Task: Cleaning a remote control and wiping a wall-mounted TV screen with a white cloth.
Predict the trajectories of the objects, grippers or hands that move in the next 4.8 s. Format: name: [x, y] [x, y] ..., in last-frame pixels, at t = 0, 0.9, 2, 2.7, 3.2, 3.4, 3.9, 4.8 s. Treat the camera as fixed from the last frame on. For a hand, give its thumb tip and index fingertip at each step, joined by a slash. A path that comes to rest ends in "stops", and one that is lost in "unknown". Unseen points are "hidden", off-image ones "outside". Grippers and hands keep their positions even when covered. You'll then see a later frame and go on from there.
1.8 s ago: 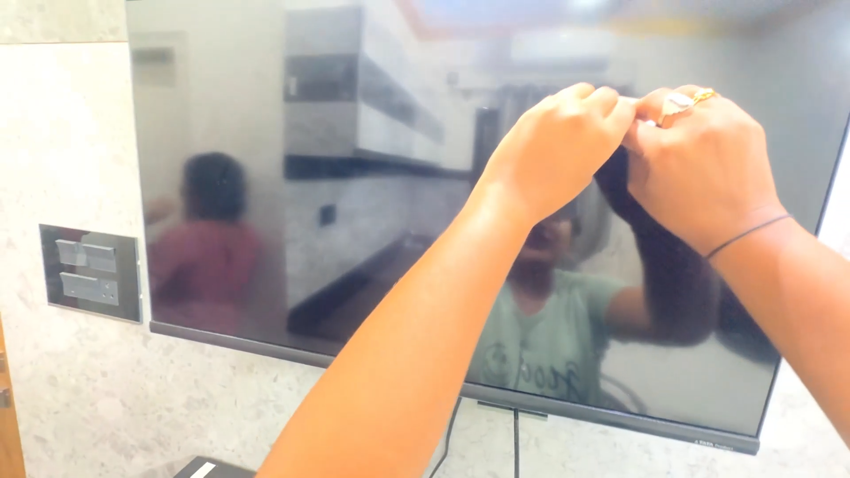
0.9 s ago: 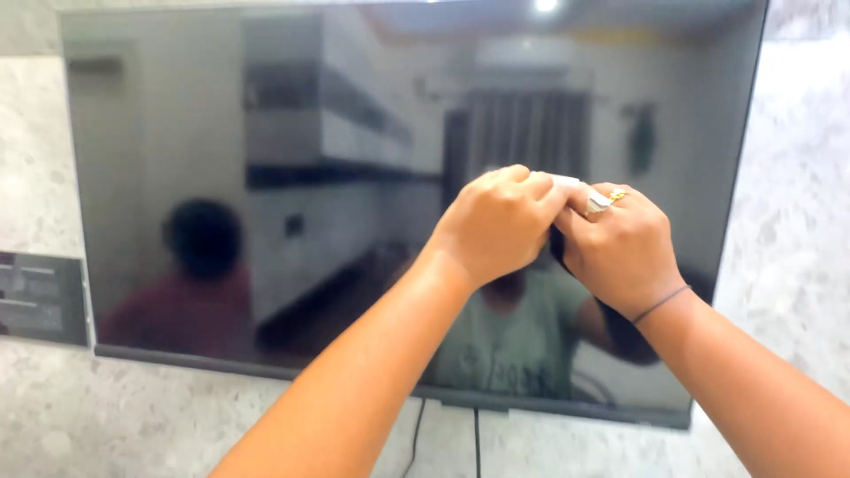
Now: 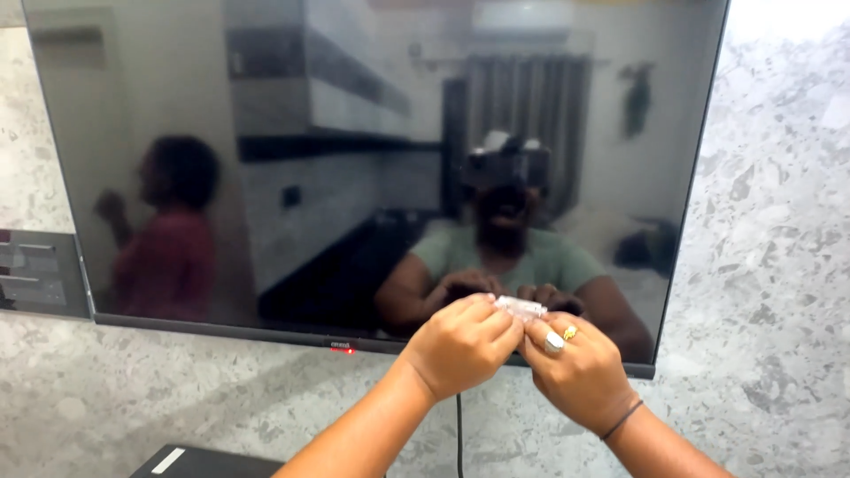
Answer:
small folded white cloth: [522, 309] [523, 234] [546, 36] [571, 187] [568, 292] [574, 300] [607, 160] [613, 115]
left hand: [506, 336]/[508, 328] [504, 260]/[513, 247] unknown
right hand: [539, 348]/[519, 332] [535, 271]/[524, 262] [597, 46]/[554, 46] [573, 234]/[569, 223] [572, 329]/[571, 320] [582, 336]/[575, 324] [609, 201]/[602, 193] [611, 166]/[593, 154]

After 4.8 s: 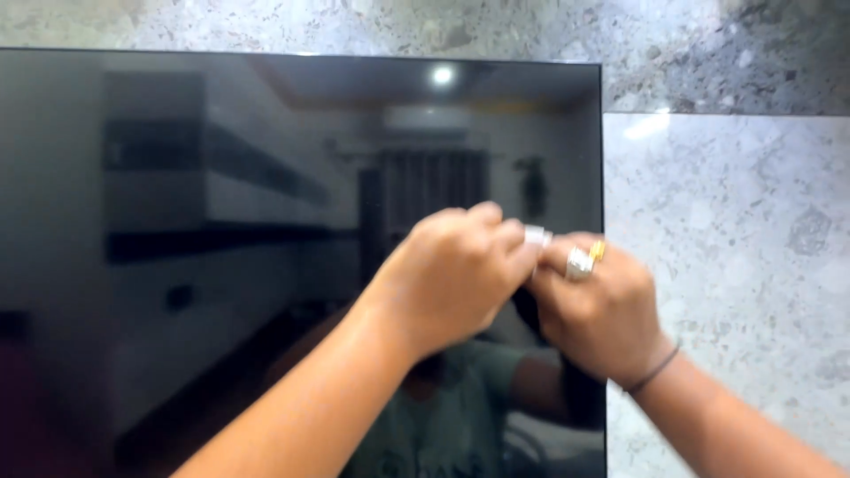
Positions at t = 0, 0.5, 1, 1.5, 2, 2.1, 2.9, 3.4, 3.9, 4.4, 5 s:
small folded white cloth: [537, 238] [487, 332] [440, 179] [409, 112] [398, 220] [390, 245] [340, 430] [338, 456] outside [314, 295] [268, 192]
left hand: [504, 267]/[514, 256] [465, 364]/[465, 357] [411, 216]/[415, 211] [387, 149]/[388, 138] [381, 262]/[382, 248] [376, 284]/[373, 274] [314, 475]/[314, 456] outside outside [281, 349]/[298, 326] [256, 234]/[250, 220]
right hand: [539, 282]/[522, 271] [505, 379]/[496, 367] [452, 221]/[442, 210] [416, 146]/[404, 145] [409, 269]/[396, 252] [404, 295]/[390, 275] [348, 468]/[346, 461] outside outside [337, 356]/[329, 338] [289, 239]/[271, 237]

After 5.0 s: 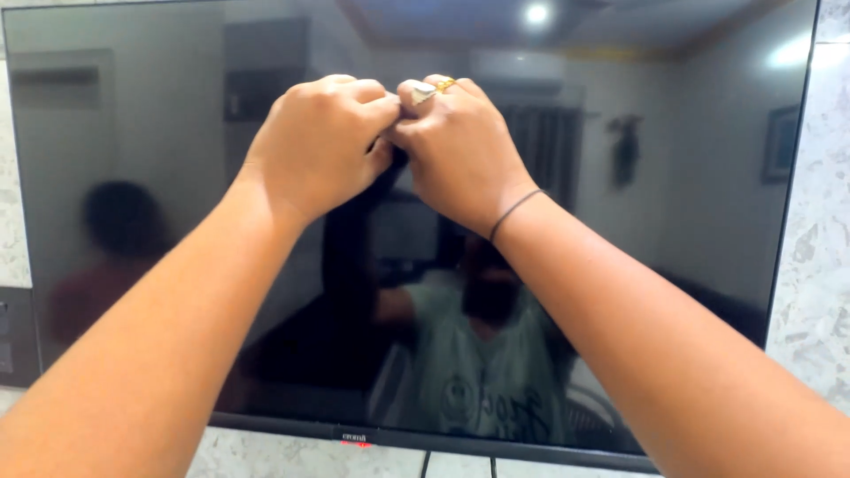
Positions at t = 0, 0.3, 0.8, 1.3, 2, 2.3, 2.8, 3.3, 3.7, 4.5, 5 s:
small folded white cloth: [396, 104] [353, 176] [362, 364] [345, 392] [413, 371] [454, 264] [566, 144] [597, 205] [621, 252] hidden hidden
left hand: [384, 146]/[381, 131] [349, 223]/[346, 208] [338, 406]/[349, 383] [330, 430]/[335, 412] [402, 416]/[407, 392] [446, 306]/[457, 286] [546, 169]/[557, 152] [630, 126]/[640, 124] [622, 286]/[621, 279] [673, 117]/[682, 113] [748, 52]/[752, 30]
right hand: [413, 149]/[398, 147] [381, 232]/[371, 223] [371, 422]/[367, 402] [359, 443]/[366, 430] [443, 428]/[439, 411] [479, 319]/[470, 305] [578, 184]/[574, 184] [671, 145]/[671, 148] [641, 298]/[637, 286] [705, 138]/[694, 130] [743, 85]/[752, 85]

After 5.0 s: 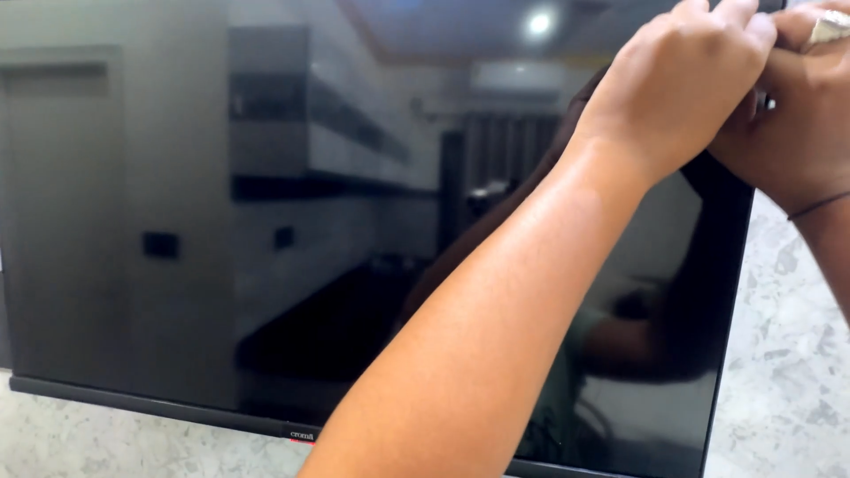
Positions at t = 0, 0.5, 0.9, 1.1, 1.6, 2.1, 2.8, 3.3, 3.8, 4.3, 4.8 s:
small folded white cloth: hidden [672, 292] [653, 419] [616, 433] [465, 417] [319, 404] [217, 400] [326, 245] [368, 101] [324, 215] [349, 384]
left hand: [730, 67]/[734, 44] [665, 322]/[662, 314] [650, 470]/[647, 456] outside/[603, 466] [457, 467]/[460, 444] [299, 464]/[314, 428] [203, 439]/[206, 415] [304, 286]/[319, 259] [347, 118]/[360, 93] [300, 258]/[309, 246] [324, 433]/[324, 421]
right hand: [728, 101]/[736, 102] [679, 345]/[670, 332] outside/[667, 471] [635, 477]/outside [482, 464]/[479, 455] [334, 461]/[325, 435] [363, 472]/[343, 456] [329, 334]/[323, 265] [381, 121]/[372, 110] [346, 258]/[322, 227] [369, 436]/[348, 395]

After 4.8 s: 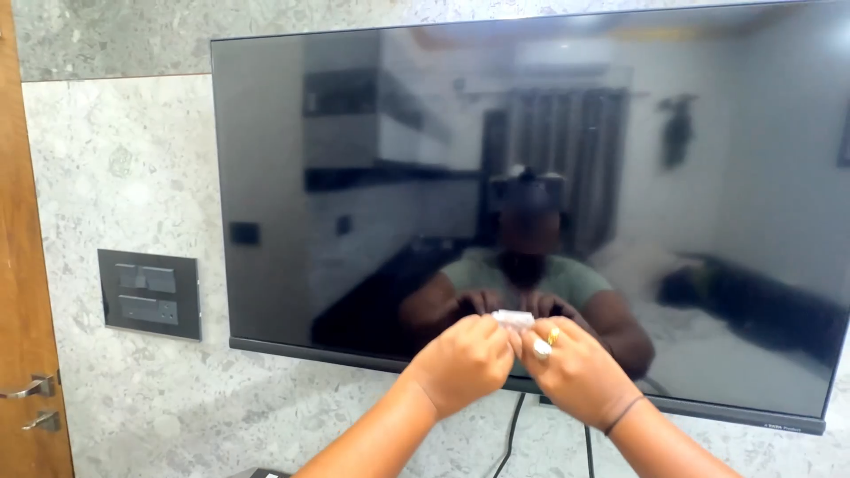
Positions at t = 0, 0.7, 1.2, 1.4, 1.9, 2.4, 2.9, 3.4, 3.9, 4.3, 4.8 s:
small folded white cloth: [514, 320] [550, 277] [598, 153] [680, 108] [697, 59] [562, 52] [474, 135] [482, 275] [496, 350] [484, 219] [514, 36]
left hand: [498, 357]/[497, 348] [526, 315]/[523, 309] [569, 190]/[580, 167] [657, 144]/[671, 110] [683, 128]/[693, 74] [540, 120]/[537, 55] [464, 191]/[465, 149] [458, 313]/[470, 290] [469, 368]/[477, 361] [469, 262]/[476, 242] [507, 67]/[512, 58]
right hand: [533, 364]/[513, 329] [567, 321]/[550, 294] [611, 188]/[594, 163] [688, 143]/[683, 128] [726, 101]/[703, 76] [566, 81]/[544, 41] [500, 177]/[475, 140] [509, 310]/[486, 287] [526, 371]/[515, 355] [497, 257]/[492, 245] [525, 66]/[511, 58]

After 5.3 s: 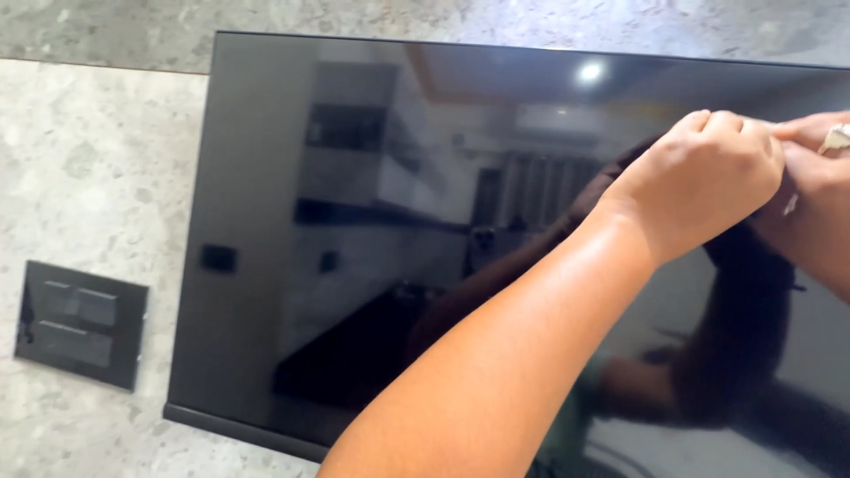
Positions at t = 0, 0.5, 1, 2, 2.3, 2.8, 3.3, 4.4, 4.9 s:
small folded white cloth: [623, 145] [682, 182] [563, 136] [376, 160] [384, 218] [516, 201] [559, 175] [391, 210] [438, 108]
left hand: [738, 156]/[732, 160] [663, 218]/[663, 208] [541, 177]/[549, 160] [359, 194]/[368, 177] [370, 261]/[380, 239] [507, 247]/[513, 226] [539, 205]/[547, 189] [373, 243]/[383, 220] [419, 140]/[425, 128]
right hand: [754, 177]/[754, 158] [698, 225]/[691, 216] [575, 178]/[563, 160] [396, 201]/[393, 179] [412, 263]/[395, 228] [544, 246]/[522, 217] [571, 217]/[562, 194] [412, 251]/[401, 220] [453, 152]/[447, 136]

